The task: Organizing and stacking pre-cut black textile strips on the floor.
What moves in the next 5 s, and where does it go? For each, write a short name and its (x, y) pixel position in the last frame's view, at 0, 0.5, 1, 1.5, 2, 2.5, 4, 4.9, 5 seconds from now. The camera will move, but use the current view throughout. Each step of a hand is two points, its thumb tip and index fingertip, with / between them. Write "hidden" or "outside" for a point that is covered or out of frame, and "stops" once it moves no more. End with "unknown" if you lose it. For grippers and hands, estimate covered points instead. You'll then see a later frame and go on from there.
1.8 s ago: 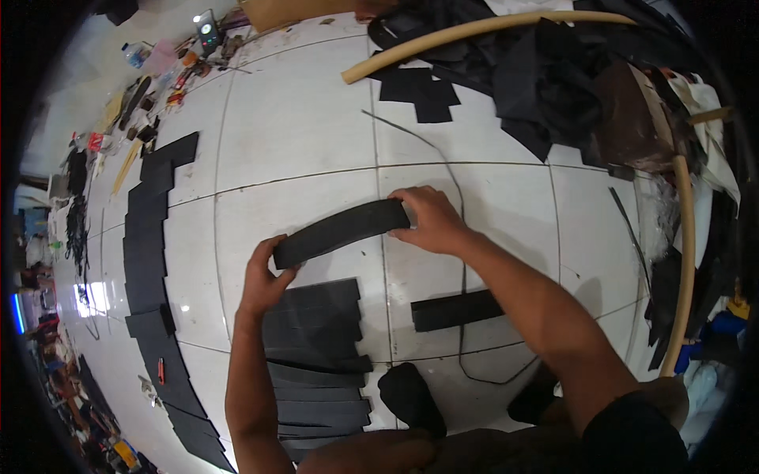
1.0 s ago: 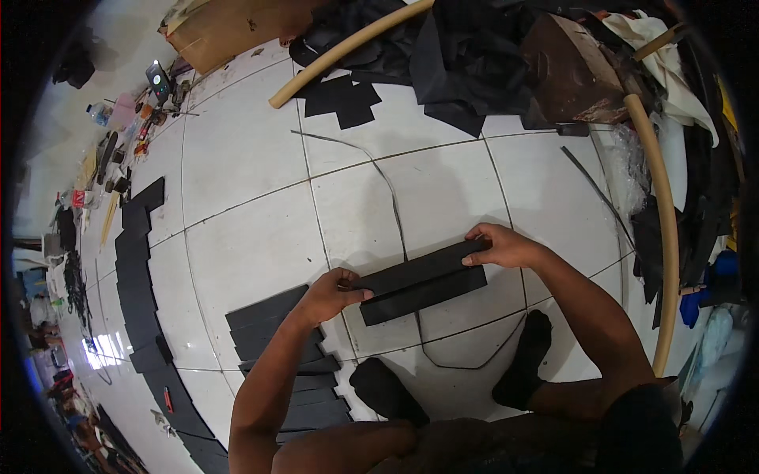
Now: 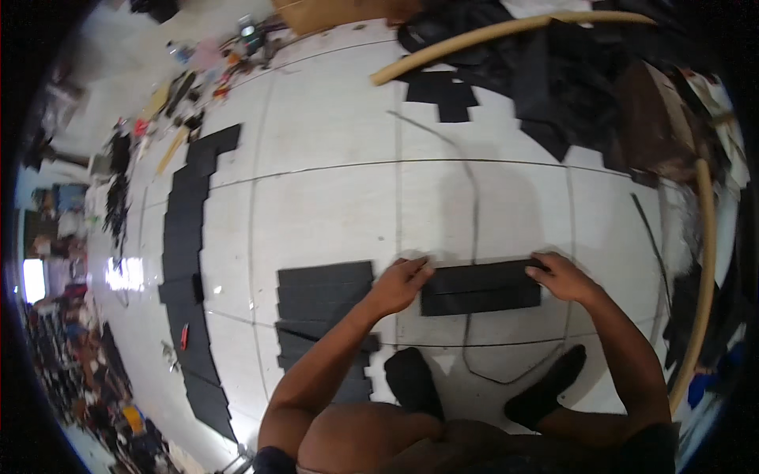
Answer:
bundle of black textile strips: (325, 274) (325, 274) (329, 273) (325, 275) (321, 294) (328, 292) (325, 312) stops
left hand: (427, 268)/(421, 259) (280, 275)/(268, 271) (298, 276)/(288, 270) (295, 279)/(288, 274) (286, 297)/(281, 290) (292, 294)/(282, 290) (279, 331)/(265, 315) (316, 360)/(311, 342) (317, 361)/(311, 343)
right hand: (529, 270)/(534, 254) (396, 275)/(409, 256) (366, 270)/(382, 260) (364, 272)/(378, 256) (360, 294)/(374, 283) (361, 291)/(383, 275) (363, 338)/(375, 320) (363, 366)/(360, 353) (363, 367)/(361, 356)

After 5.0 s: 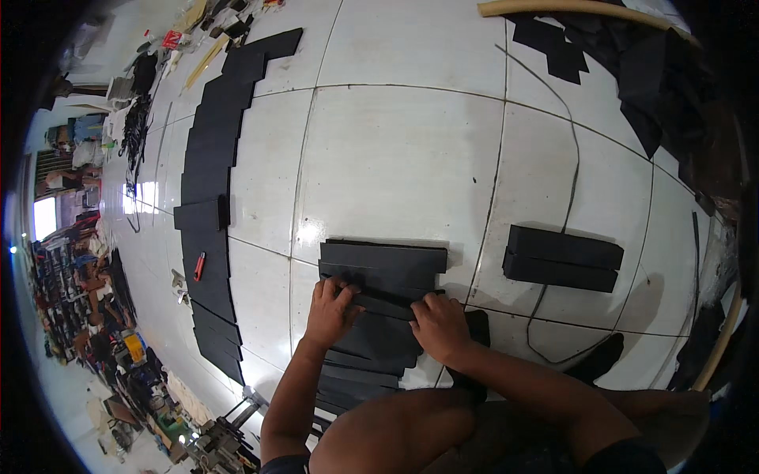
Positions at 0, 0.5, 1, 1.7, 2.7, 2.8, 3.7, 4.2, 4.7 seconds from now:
bundle of black textile strips: (384, 255) (384, 255) (384, 255) (384, 255) (388, 255) (387, 255) (378, 244) (370, 277) (377, 276)
left hand: (359, 309)/(357, 289) (350, 316)/(350, 306) (328, 321)/(330, 309) (338, 313)/(330, 305) (342, 255)/(319, 244) (344, 255)/(320, 246) (337, 248)/(326, 232) (330, 273)/(319, 258) (336, 272)/(329, 264)
right hand: (414, 323)/(415, 310) (420, 326)/(415, 318) (419, 339)/(413, 330) (422, 337)/(424, 326) (432, 263)/(455, 245) (433, 262)/(455, 245) (428, 255)/(442, 239) (413, 286)/(431, 270) (416, 279)/(434, 265)

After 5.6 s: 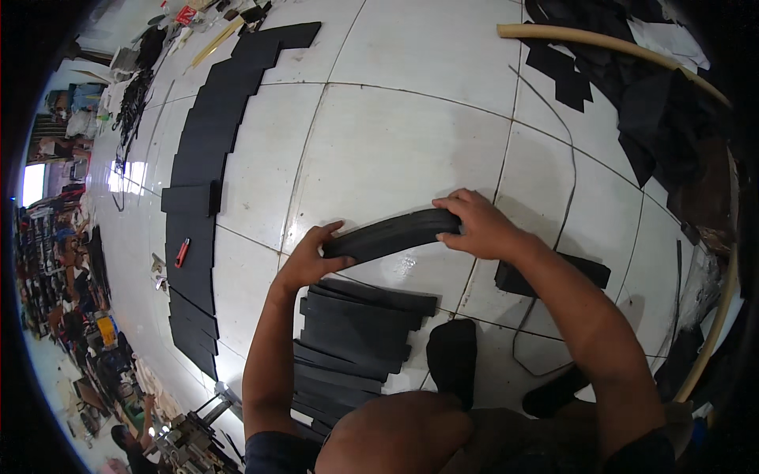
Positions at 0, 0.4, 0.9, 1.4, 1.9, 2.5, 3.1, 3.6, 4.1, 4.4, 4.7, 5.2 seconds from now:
bundle of black textile strips: (390, 235) (427, 206) (426, 191) (422, 186) (527, 191) (557, 241) (557, 244) (564, 244) stops
left hand: (350, 261)/(343, 226) (383, 234)/(373, 195) (395, 215)/(379, 179) (389, 214)/(373, 183) (479, 197)/(466, 171) (525, 230)/(504, 211) (523, 237)/(501, 219) (507, 215)/(490, 196) (297, 278)/(289, 271) (306, 304)/(289, 287) (324, 314)/(316, 272) (331, 297)/(326, 275)
right hand: (443, 238)/(439, 200) (488, 217)/(475, 185) (469, 198)/(472, 144) (462, 193)/(465, 148) (571, 213)/(575, 189) (587, 257)/(590, 243) (587, 258)/(593, 239) (593, 250)/(606, 225) (419, 313)/(419, 286) (420, 322)/(424, 300) (431, 322)/(432, 296) (418, 307)/(425, 294)

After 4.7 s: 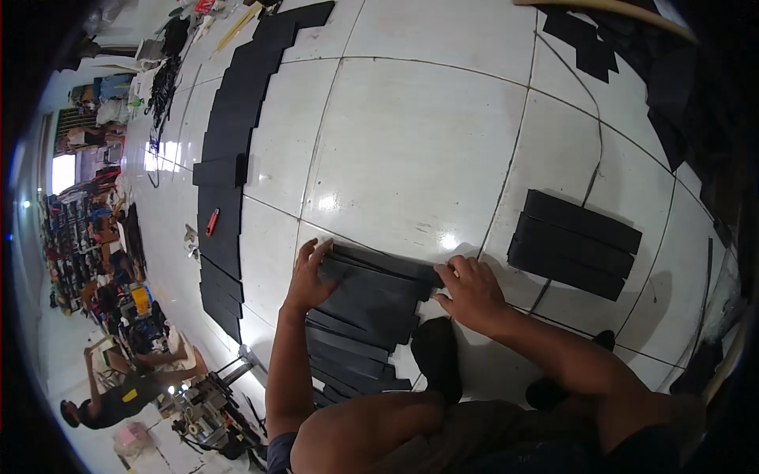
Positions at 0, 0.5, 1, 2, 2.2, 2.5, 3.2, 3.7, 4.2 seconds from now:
bundle of black textile strips: (382, 265) (386, 263) (391, 276) (402, 246) (398, 245) (375, 253) (392, 246) (389, 242) (387, 241)
black textile strip: hidden (385, 259) (406, 217) (435, 183) (427, 180) (384, 208) hidden hidden hidden
left hand: (338, 281)/(332, 240) (345, 264)/(342, 243) (350, 278)/(350, 250) (363, 251)/(362, 235) (362, 248)/(359, 223) (365, 238)/(320, 178) (351, 250)/(353, 224) (351, 248)/(355, 219) (335, 230)/(329, 224)
right hand: (440, 296)/(442, 268) (428, 279)/(437, 267) (452, 242)/(460, 229) (467, 224)/(476, 215) (456, 213)/(462, 207) (400, 221)/(404, 208) (424, 256)/(434, 243) (429, 265)/(429, 227) (421, 254)/(465, 218)

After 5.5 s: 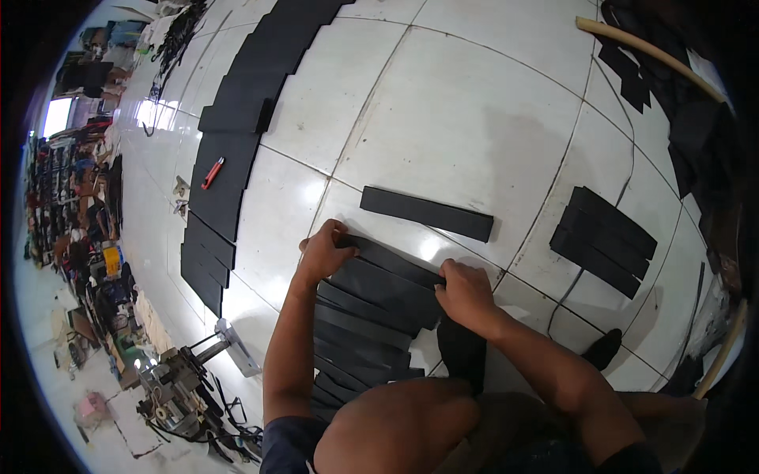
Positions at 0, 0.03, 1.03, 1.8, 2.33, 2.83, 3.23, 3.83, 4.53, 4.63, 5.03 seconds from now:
bundle of black textile strips: (427, 213) (427, 213) (427, 213) (427, 213) (427, 213) (427, 213) (427, 213) (417, 217) (434, 198) (437, 202) (449, 206)
small bundle of black textile strips: (391, 261) (391, 261) (390, 285) (392, 281) (393, 273) (421, 266) (419, 231) hidden hidden hidden hidden
left hand: (352, 251)/(341, 234) (351, 250)/(341, 234) (353, 277)/(338, 251) (358, 268)/(348, 253) (359, 258)/(355, 240) (385, 272)/(387, 249) (372, 236)/(365, 208) (376, 201)/(359, 183) (394, 228)/(375, 195) (400, 235)/(382, 186) (407, 227)/(406, 184)
right hand: (437, 288)/(444, 276) (438, 288)/(445, 276) (439, 311)/(443, 292) (437, 310)/(444, 290) (439, 305)/(443, 286) (472, 282)/(466, 262) (466, 254)/(479, 229) (450, 229)/(485, 223) (476, 222)/(490, 189) (482, 219)/(491, 184) (484, 225)/(490, 192)

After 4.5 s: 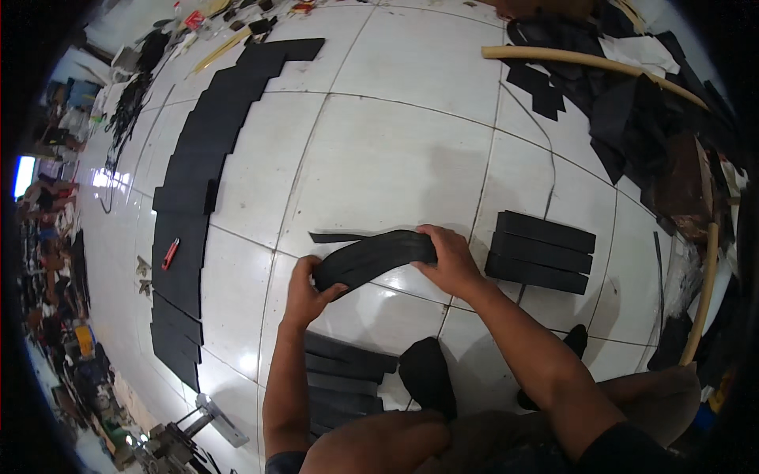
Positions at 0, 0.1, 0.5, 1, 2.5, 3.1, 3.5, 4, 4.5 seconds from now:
bundle of black textile strips: (372, 255) (375, 257) (388, 259) (378, 261) (569, 232) (557, 233) (553, 233) (557, 235) (558, 229)
left hand: (342, 288)/(320, 260) (349, 293)/(324, 251) (354, 285)/(345, 246) (356, 282)/(333, 249) (542, 225)/(509, 209) (533, 227)/(500, 212) (532, 223)/(492, 203) (535, 213)/(501, 204) (291, 244)/(288, 235)
right hand: (415, 268)/(422, 236) (421, 264)/(422, 231) (423, 269)/(422, 238) (411, 269)/(423, 216) (607, 244)/(605, 237) (591, 242)/(592, 234) (596, 238)/(590, 238) (598, 240)/(588, 239) (610, 193)/(612, 175)

